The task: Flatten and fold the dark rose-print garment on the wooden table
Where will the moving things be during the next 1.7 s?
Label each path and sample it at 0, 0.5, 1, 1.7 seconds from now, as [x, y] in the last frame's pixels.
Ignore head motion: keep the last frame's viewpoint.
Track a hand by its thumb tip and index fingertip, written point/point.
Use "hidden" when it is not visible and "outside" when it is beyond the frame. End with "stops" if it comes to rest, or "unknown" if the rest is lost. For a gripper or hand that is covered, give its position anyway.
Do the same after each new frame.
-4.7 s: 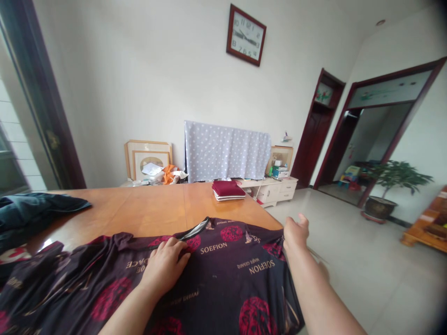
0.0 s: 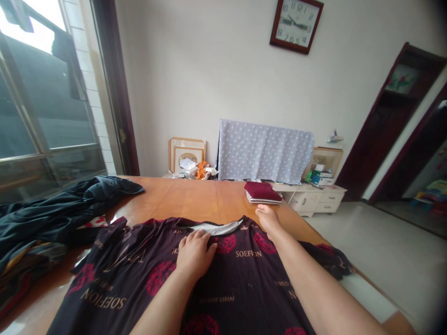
right hand: [255, 212]/[255, 206] [271, 230]/[274, 234] [282, 226]/[281, 227] [297, 233]/[301, 241]

